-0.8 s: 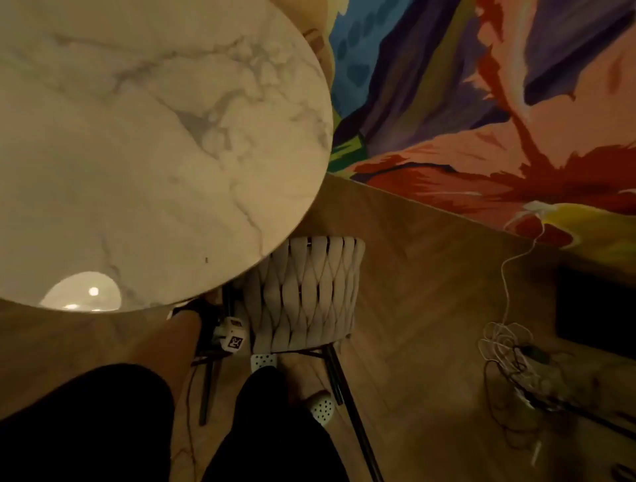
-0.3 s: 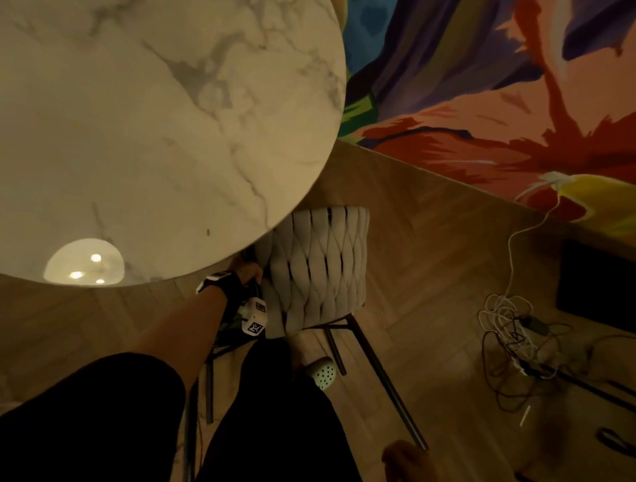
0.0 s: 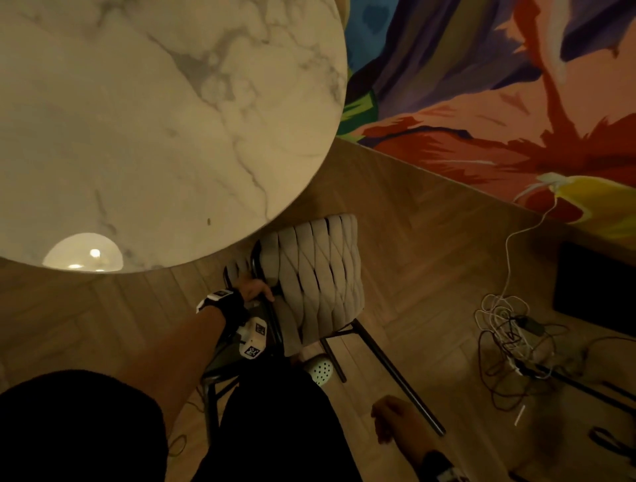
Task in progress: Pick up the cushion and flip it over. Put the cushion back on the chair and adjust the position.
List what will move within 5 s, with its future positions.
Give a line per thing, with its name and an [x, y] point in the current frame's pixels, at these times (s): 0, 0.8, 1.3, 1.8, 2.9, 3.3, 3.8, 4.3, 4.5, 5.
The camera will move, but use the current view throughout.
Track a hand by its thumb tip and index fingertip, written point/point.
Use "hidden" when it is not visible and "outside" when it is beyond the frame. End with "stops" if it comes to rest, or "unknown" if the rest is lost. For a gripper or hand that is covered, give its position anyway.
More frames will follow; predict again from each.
grey woven-back chair with dark seat cushion: [293, 303] [313, 362] [407, 372] [484, 314] [447, 332] [455, 298] [445, 215] [446, 175] [460, 168] [444, 166]
left hand: [270, 304]/[274, 293] [323, 384]/[322, 368] [401, 409]/[393, 390] [376, 385]/[373, 370] [350, 376]/[358, 376] [338, 354]/[343, 357] [324, 251]/[335, 259] [347, 219]/[358, 226] [389, 220]/[396, 226] [376, 273]/[375, 255]
right hand: [378, 408]/[375, 425] [358, 361]/[354, 328] [451, 402]/[453, 377] [419, 404]/[418, 392] [473, 445]/[451, 439] [473, 388]/[461, 391] [482, 295]/[464, 293] [478, 270]/[470, 277] [508, 263]/[501, 278] [536, 200]/[530, 203]

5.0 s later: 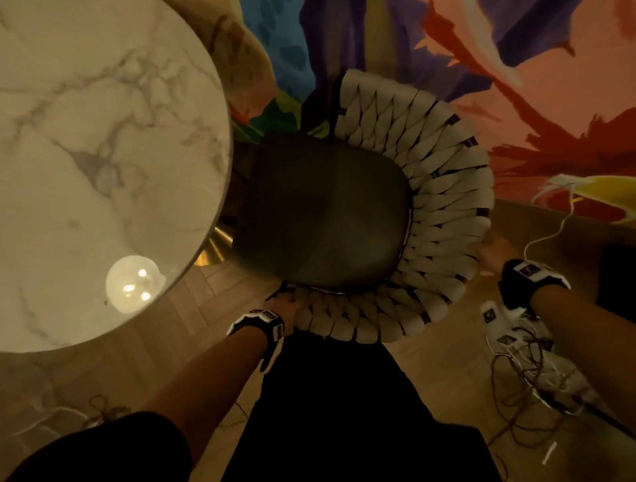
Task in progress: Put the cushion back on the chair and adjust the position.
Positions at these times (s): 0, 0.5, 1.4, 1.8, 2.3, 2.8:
grey woven-back chair with dark seat cushion: [363, 211] [351, 210] [332, 205] [326, 205] [317, 217] [312, 232]
left hand: [292, 330]/[302, 305] [277, 329]/[280, 316] [249, 311]/[246, 303] [261, 304]/[255, 298] [246, 309]/[246, 307] [235, 312]/[236, 308]
right hand: [468, 244]/[468, 244] [453, 225]/[461, 206] [418, 252]/[423, 250] [392, 290]/[403, 283] [375, 309]/[392, 294] [365, 319]/[377, 301]

